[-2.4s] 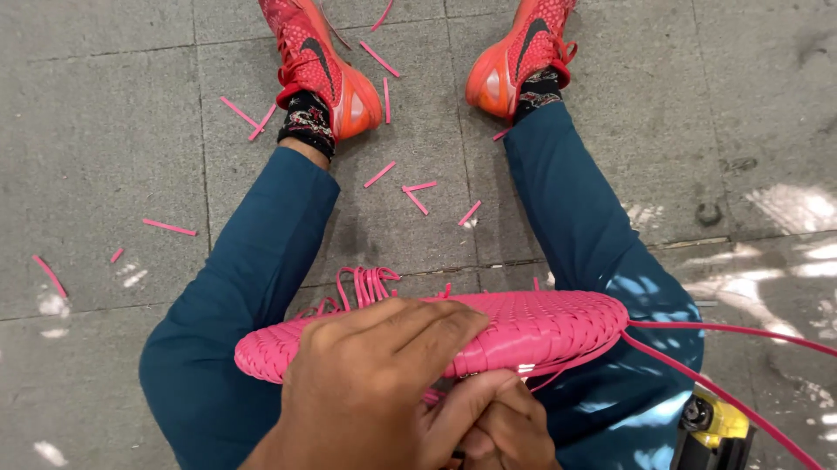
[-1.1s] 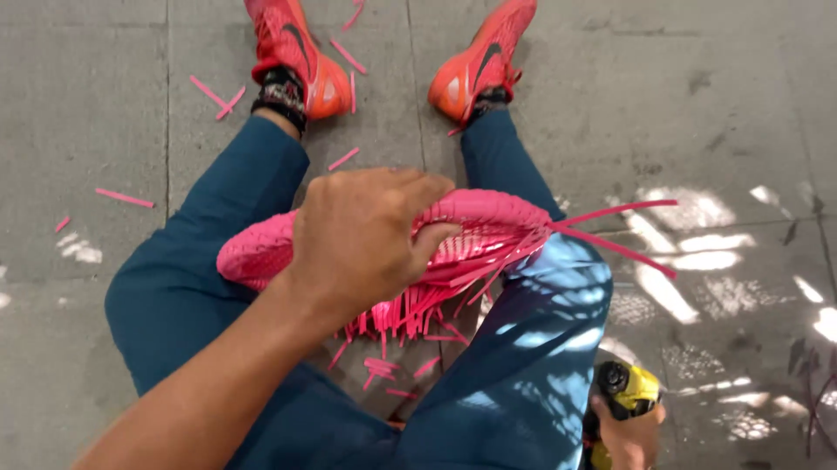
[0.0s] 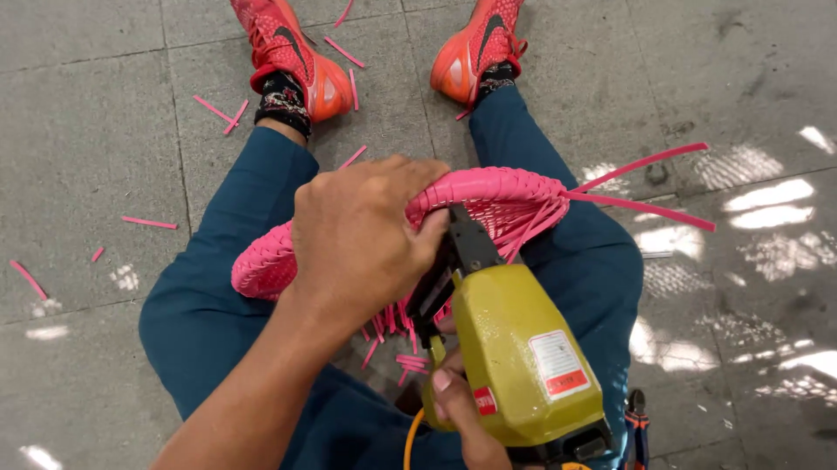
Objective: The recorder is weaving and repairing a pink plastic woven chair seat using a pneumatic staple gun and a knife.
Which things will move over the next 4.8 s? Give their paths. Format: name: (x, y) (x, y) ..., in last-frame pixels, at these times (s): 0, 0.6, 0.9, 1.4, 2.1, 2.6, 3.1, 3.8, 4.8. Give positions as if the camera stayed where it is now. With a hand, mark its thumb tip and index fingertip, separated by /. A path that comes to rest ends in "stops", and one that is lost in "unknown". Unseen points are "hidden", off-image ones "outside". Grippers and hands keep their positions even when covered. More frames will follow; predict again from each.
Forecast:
pink woven chair seat: (412, 242) (416, 236) (429, 234) (451, 226) (424, 237) (411, 236) (402, 224) (406, 254) (442, 261)
yellow pneumatic staple gun: (517, 346) (522, 341) (593, 360) (739, 322) (693, 360) stops
wooden-handled knife: hidden hidden hidden outside (548, 403) (538, 360) (422, 367) (381, 328) (605, 238)
left hand: (447, 212)/(443, 167) (447, 211)/(444, 168) (447, 214)/(439, 161) (449, 208)/(450, 154) (462, 221)/(431, 142) (464, 233)/(417, 154) (452, 206)/(405, 145) (456, 211)/(416, 143) (442, 208)/(416, 198)
right hand: (440, 373)/(457, 325) (446, 375)/(460, 325) (580, 435)/(585, 411) (710, 341)/(748, 311) outside/(480, 459) (518, 335)/(502, 347) (438, 378)/(429, 368) (378, 360)/(371, 351) (514, 265)/(501, 236)

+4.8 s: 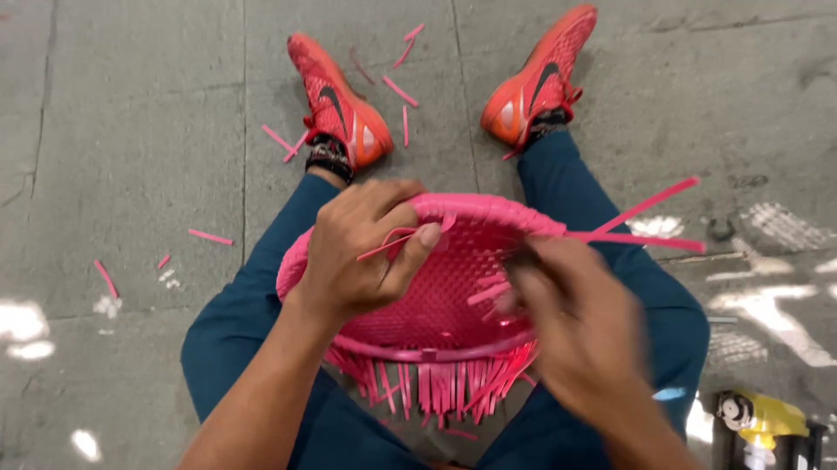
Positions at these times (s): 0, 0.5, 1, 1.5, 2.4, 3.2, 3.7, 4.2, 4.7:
pink woven chair seat: (438, 281) (434, 278) (427, 274) (421, 277) (437, 290) (412, 248) (386, 194) (398, 182) (437, 221)
wooden-handled knife: (518, 264) (457, 221) (446, 215) (407, 222) hidden hidden hidden hidden hidden
left hand: (439, 229)/(418, 218) (422, 225)/(406, 228) (416, 224)/(400, 230) (410, 227)/(392, 237) (509, 245)/(477, 187) (407, 170)/(390, 145) (297, 72)/(290, 70) (284, 80)/(287, 91) (273, 161)/(297, 186)
right hand: (512, 290)/(503, 261) (475, 241)/(471, 203) (474, 241)/(467, 203) (468, 241)/(456, 205) (829, 293)/(820, 274) (730, 323)/(735, 317) (691, 273)/(686, 262) (476, 281)/(487, 244) (589, 234)/(586, 204)

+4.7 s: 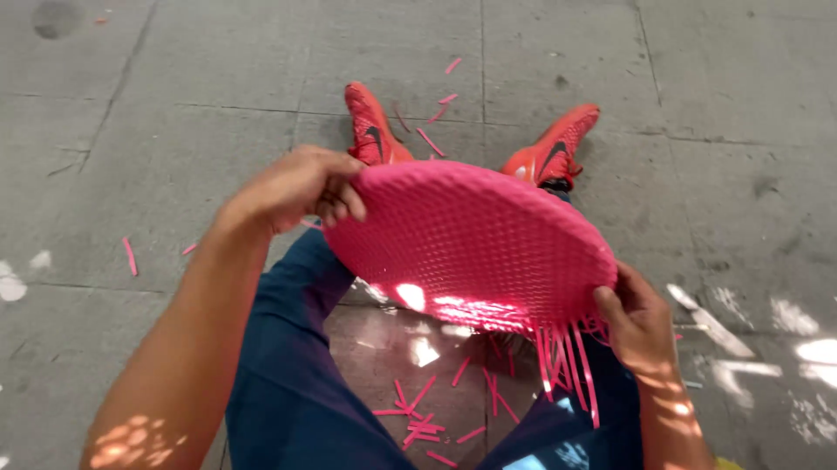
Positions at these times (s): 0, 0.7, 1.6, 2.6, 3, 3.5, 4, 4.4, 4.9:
pink woven chair seat: (471, 245) (459, 285) (460, 327) (494, 259) (485, 256) (494, 267) (492, 277) (529, 283) (540, 270)
left hand: (350, 160)/(362, 185) (366, 268)/(387, 264) (402, 256)/(410, 229) (472, 329)/(465, 303) (512, 360)/(514, 330) (407, 288)/(402, 247) (417, 331)/(432, 287) (508, 412)/(511, 358) (527, 284)/(532, 234)
right hand: (595, 288)/(594, 263) (594, 281)/(591, 257) (580, 346)/(577, 336) (512, 237)/(508, 203) (544, 334)/(533, 286) (544, 305)/(584, 233) (577, 307)/(648, 221) (640, 356)/(622, 340) (650, 318)/(625, 319)

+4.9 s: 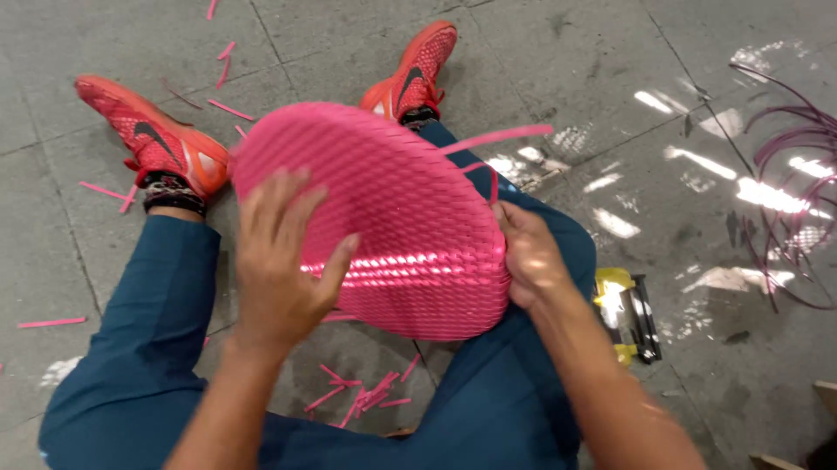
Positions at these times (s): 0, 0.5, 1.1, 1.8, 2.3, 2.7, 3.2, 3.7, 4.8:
pink woven chair seat: (377, 222) (348, 295) (289, 273) (299, 264) (329, 284) (312, 297) (307, 294) (313, 296) (334, 265)
blue-handled weaving awl: hidden hidden hidden hidden hidden (484, 133) (444, 128) (482, 176) (420, 175)
left hand: (359, 245)/(332, 200) (311, 243)/(305, 193) (215, 271)/(179, 243) (244, 261)/(200, 231) (303, 300)/(274, 272) (325, 307)/(324, 258) (327, 308)/(319, 267) (331, 306)/(320, 263) (309, 264)/(302, 229)
right hand: (492, 208)/(475, 220) (538, 147)/(528, 125) (567, 351)/(565, 345) (541, 327)/(539, 316) (520, 215)/(491, 200) (413, 243)/(383, 237) (372, 275)/(389, 241) (387, 279)/(397, 254) (437, 184)/(422, 171)

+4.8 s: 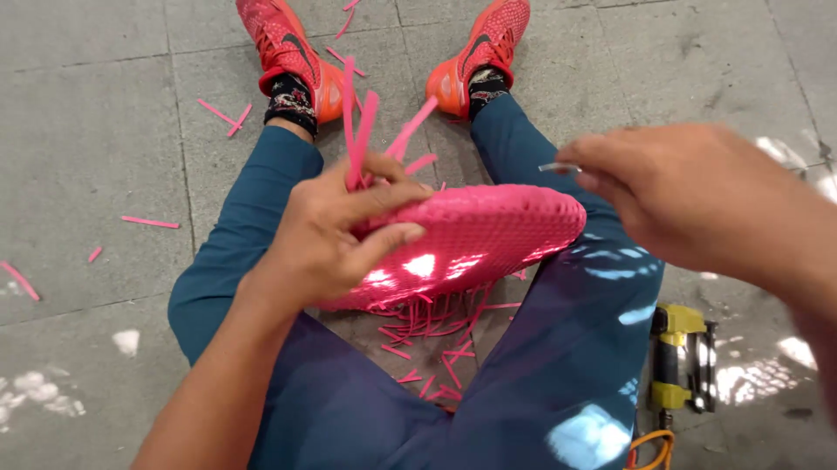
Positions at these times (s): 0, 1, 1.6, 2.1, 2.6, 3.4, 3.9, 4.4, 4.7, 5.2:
pink woven chair seat: (445, 245) (460, 217) (401, 231) (429, 241) (454, 271) (427, 307) (407, 260) (362, 310) (334, 330) (355, 237)
blue-handled weaving awl: (565, 168) hidden hidden (648, 139) (615, 237) (571, 369) (540, 379) (401, 422) outside (470, 355)
left hand: (416, 235)/(419, 195) (379, 375)/(339, 345) (403, 241)/(394, 175) (402, 223)/(402, 165) (401, 299)/(415, 244) (345, 389)/(325, 311) (289, 302)/(297, 280) (251, 391)/(204, 313) (250, 365)/(196, 311) (238, 355)/(195, 310)
right hand: (586, 185)/(568, 163) (542, 211)/(545, 170) (527, 203)/(514, 164) (645, 159)/(625, 137) (548, 270)/(542, 215) (532, 362)/(525, 323) (501, 335)/(506, 312) (371, 450)/(369, 421) outside/(327, 434) (442, 382)/(398, 370)

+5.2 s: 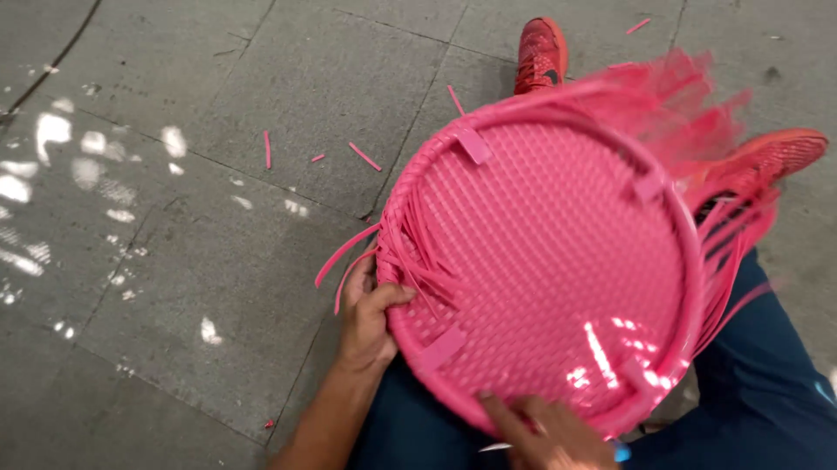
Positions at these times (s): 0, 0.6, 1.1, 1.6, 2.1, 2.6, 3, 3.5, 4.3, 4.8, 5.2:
pink woven chair seat: (543, 268) (675, 183) (660, 275) (651, 268) (626, 277) (615, 271) (616, 284) (633, 273) (626, 277) (621, 273) (631, 274)
blue-handled weaving awl: (562, 449) (673, 430) (759, 415) (699, 401) (646, 390) (598, 361) (594, 367) (607, 354) (612, 357) (600, 336) (611, 346)
left hand: (403, 291)/(396, 236) (519, 293)/(524, 221) (536, 334)/(539, 331) (587, 335)/(588, 306) (587, 322)/(576, 317) (553, 343)/(567, 329) (572, 321)/(568, 319) (538, 300)/(555, 306) (573, 349)/(572, 327) (556, 352)/(567, 339) (568, 346)/(570, 329)
right hand: (515, 446)/(487, 402) (721, 378)/(709, 345) (718, 397)/(707, 376) (653, 375)/(652, 354) (616, 391)/(618, 384) (578, 369)/(577, 362) (586, 377)/(590, 374) (597, 367)/(593, 355) (600, 367)/(594, 371) (580, 353)/(589, 353) (597, 355)/(607, 359)

